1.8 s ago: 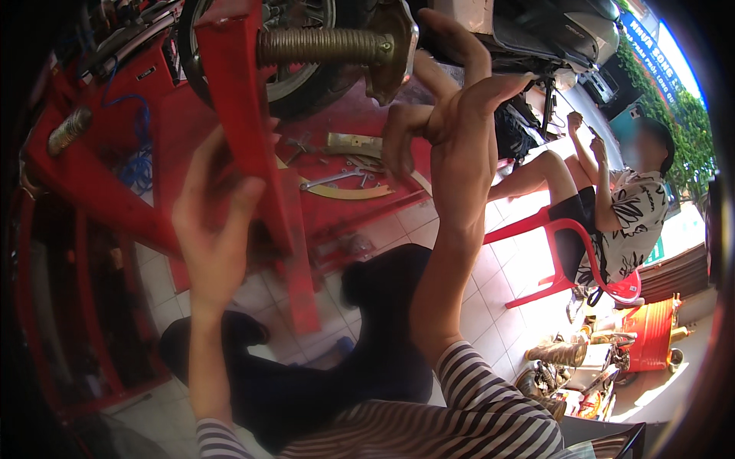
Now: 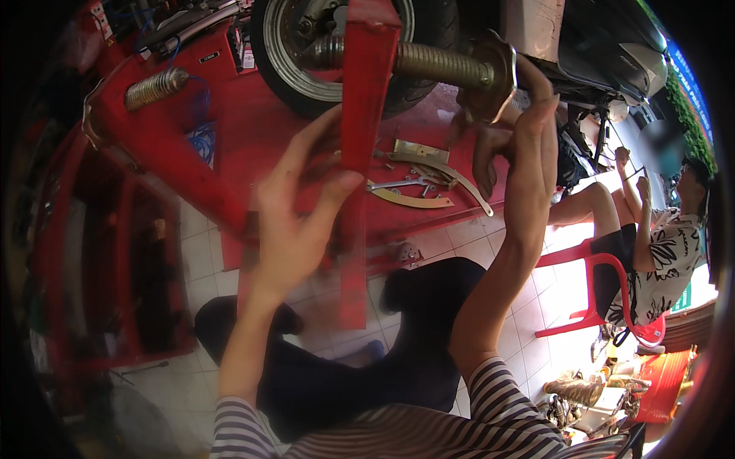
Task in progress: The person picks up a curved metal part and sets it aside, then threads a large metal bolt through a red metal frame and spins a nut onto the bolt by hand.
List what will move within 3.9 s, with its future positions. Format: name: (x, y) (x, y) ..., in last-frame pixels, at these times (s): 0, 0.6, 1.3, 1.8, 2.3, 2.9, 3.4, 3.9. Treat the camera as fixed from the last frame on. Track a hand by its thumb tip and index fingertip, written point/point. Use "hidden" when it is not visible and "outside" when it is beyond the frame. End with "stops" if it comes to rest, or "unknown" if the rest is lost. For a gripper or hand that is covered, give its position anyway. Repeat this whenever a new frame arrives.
red U-shaped metal frame: (357, 161) (355, 159) (358, 159) (360, 162) (346, 166) (352, 166) (355, 163) (345, 172)
large threaded bolt with flat knob: (431, 64) (423, 62) (429, 66) (426, 64) (409, 67) (412, 67) (417, 65) (406, 69)
left hand: (356, 173)/(340, 111) (354, 175)/(340, 109) (355, 174)/(341, 109) (353, 178)/(336, 113) (347, 179)/(331, 115) (349, 177)/(333, 117) (347, 169)/(316, 88) (349, 186)/(317, 110)
right hand: (558, 105)/(503, 53) (538, 95)/(498, 52) (558, 99)/(507, 52) (521, 123)/(541, 37) (453, 116)/(517, 41) (529, 102)/(511, 40) (498, 94)/(510, 48) (503, 100)/(514, 44)

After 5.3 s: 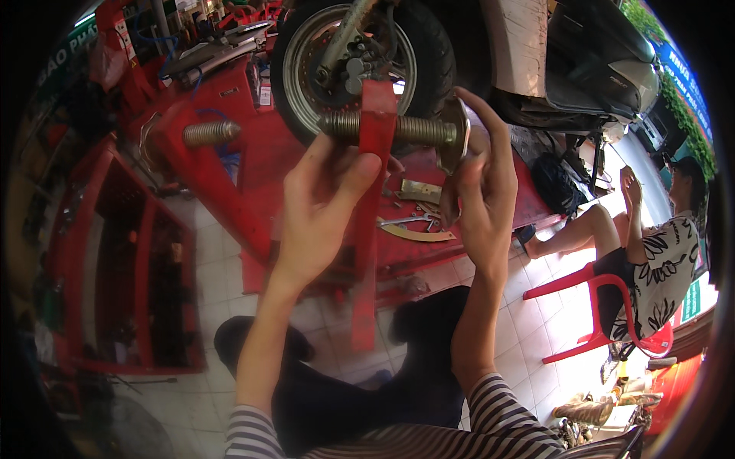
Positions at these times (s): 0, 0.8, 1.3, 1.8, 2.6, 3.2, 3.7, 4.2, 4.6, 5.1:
large threaded bolt with flat knob: (408, 130) (426, 165) (414, 149) (390, 130) (424, 118) (449, 132) (448, 141) (447, 137) (446, 134) (445, 130)
left hand: (369, 153)/(377, 133) (380, 200)/(372, 151) (369, 180)/(379, 146) (375, 194)/(373, 153) (364, 222)/(359, 189) (369, 214)/(364, 184) stops
right hand: (451, 152)/(467, 97) (506, 144)/(487, 101) (533, 161)/(507, 94) (425, 177)/(472, 91) (504, 138)/(488, 100) (474, 134)/(460, 102) (489, 140)/(473, 98) (588, 138)/(523, 76) (490, 125)/(475, 92) (487, 136)/(459, 109)

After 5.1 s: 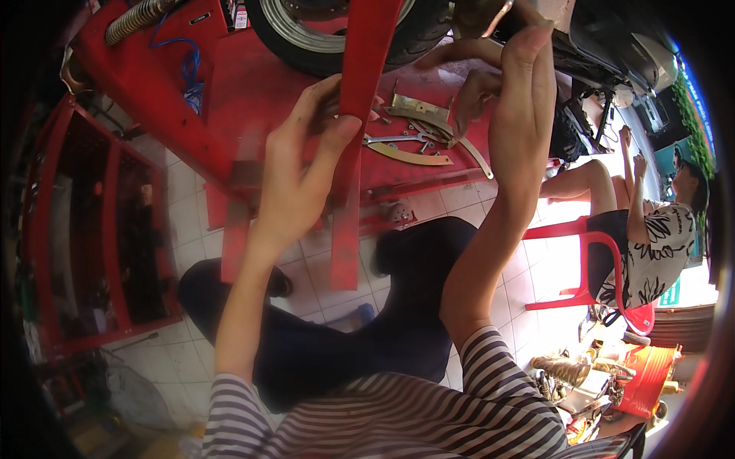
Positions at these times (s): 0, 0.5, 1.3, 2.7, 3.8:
red U-shaped metal frame: (355, 106) (354, 109) (351, 115) (358, 99) (378, 90)
large threaded bolt with flat knob: (477, 14) outside outside outside outside
left hand: (354, 119)/(354, 84) (352, 117)/(351, 83) (349, 125)/(346, 87) (356, 112)/(357, 79) (367, 108)/(351, 71)
right hand: (545, 25)/outside (527, 30)/outside (532, 27)/outside (510, 18)/outside (410, 53)/(418, 21)

